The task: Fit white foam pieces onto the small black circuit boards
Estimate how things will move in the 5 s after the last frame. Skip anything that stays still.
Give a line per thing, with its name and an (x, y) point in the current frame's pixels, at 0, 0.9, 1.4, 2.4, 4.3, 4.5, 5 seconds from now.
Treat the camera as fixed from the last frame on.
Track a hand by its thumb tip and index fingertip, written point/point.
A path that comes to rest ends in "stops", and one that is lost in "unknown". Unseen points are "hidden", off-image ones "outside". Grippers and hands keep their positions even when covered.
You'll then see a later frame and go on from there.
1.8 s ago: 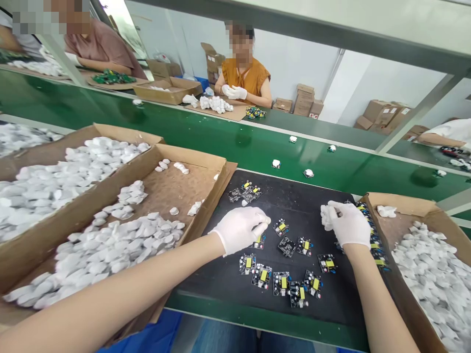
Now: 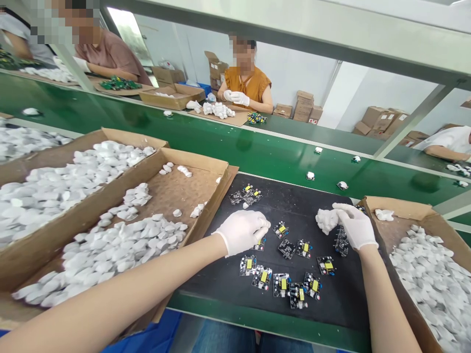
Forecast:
large clump of white foam pieces: (324, 220) (310, 224) (315, 227) (318, 214) (312, 224) stops
small clump of white foam pieces: (261, 233) (261, 234) (261, 234) (229, 228) stops
left hand: (265, 227)/(268, 229) (266, 228)/(268, 231) (266, 228)/(267, 232) (279, 228)/(284, 226) (266, 221)/(267, 219) (284, 242)/(285, 247) (263, 241)/(275, 230)

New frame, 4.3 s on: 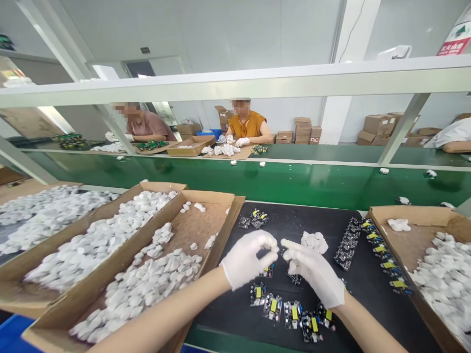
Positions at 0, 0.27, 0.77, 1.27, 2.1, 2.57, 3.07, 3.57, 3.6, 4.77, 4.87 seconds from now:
small black circuit board: (266, 270) (266, 270) (266, 270) (265, 258) (273, 255) (274, 266) (280, 269) (279, 273) (279, 273) (283, 286) (282, 288)
white foam piece: (294, 266) (296, 265) (300, 265) (303, 262) (290, 260) (286, 265) (287, 270) (289, 275) (289, 276) (290, 287) (291, 288)
left hand: (269, 245)/(269, 243) (284, 264)/(287, 269) (268, 265)/(279, 253) (258, 262)/(274, 250) (268, 263)/(271, 246) (276, 271)/(278, 259) (281, 275)/(283, 260) (287, 280)/(290, 259) (287, 280)/(290, 260) (292, 283)/(289, 274) (292, 286)/(288, 278)
right hand: (294, 248)/(283, 242) (284, 262)/(270, 253) (296, 250)/(298, 261) (296, 253)/(292, 258) (287, 262)/(277, 252) (286, 268)/(278, 254) (283, 266)/(270, 264) (286, 263)/(283, 275) (289, 259)/(284, 276) (285, 280)/(284, 284) (286, 278)/(284, 284)

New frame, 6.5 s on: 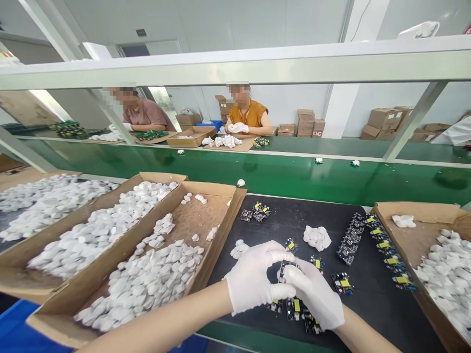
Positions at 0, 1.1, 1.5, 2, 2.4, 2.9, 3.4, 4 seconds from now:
small black circuit board: (284, 273) (279, 271) (280, 268) (287, 270) (282, 276) (284, 284) stops
white foam piece: (291, 274) (286, 268) (288, 268) (291, 273) (288, 276) (292, 282) stops
left hand: (289, 290)/(296, 262) (286, 272)/(294, 254) (289, 275)/(295, 255) (294, 279)/(293, 266) (298, 294)/(294, 268) (299, 300)/(293, 277) (304, 306)/(294, 294) (303, 305)/(304, 280)

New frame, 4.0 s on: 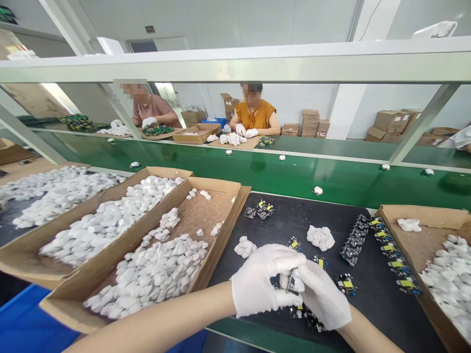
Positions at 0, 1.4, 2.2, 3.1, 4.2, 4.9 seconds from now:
small black circuit board: (290, 282) (284, 284) (291, 279) (296, 278) hidden (298, 207)
white foam piece: (297, 280) (295, 277) (299, 272) (297, 275) hidden (323, 197)
left hand: (308, 302)/(309, 278) (301, 294)/(312, 272) (297, 286)/(305, 261) (289, 285)/(304, 260) (255, 251)/(251, 245) (253, 250)/(256, 243)
right hand: (299, 261)/(296, 282) (291, 269)/(276, 267) (293, 265)/(285, 268) (300, 264)/(296, 281) (312, 194)/(316, 193) (328, 237)/(325, 230)

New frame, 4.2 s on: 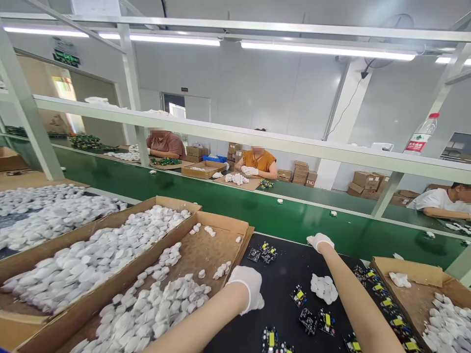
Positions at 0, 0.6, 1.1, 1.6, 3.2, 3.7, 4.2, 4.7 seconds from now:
white foam piece: hidden hidden hidden (334, 279) hidden (319, 292) (317, 285) (324, 285)
left hand: (261, 300)/(255, 292) (257, 298)/(259, 291) (266, 290)/(265, 284) (278, 293)/(274, 289) (281, 308)/(286, 302) outside unknown
right hand: (310, 240)/(314, 239) (328, 287)/(324, 280) (329, 289)/(323, 283) (331, 269)/(329, 272) unknown

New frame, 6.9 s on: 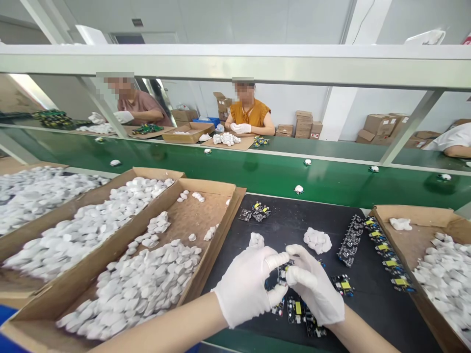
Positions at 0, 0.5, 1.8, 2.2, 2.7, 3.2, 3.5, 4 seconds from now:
small black circuit board: (284, 274) (282, 278) (276, 287) (277, 286) (276, 283) (280, 275) (275, 281) (276, 282)
left hand: (279, 279)/(290, 262) (280, 279)/(286, 271) (283, 288)/(293, 271) (283, 289)/(295, 269) (283, 294)/(293, 267) (290, 284)/(287, 262) (290, 299)/(286, 268) (288, 305)/(289, 274)
right hand: (287, 270)/(289, 256) (284, 271)/(275, 264) (285, 278)/(279, 276) (285, 276)/(284, 277) (286, 275)/(277, 274) (282, 277)/(269, 270) (279, 284)/(268, 274) (280, 280)/(270, 283)

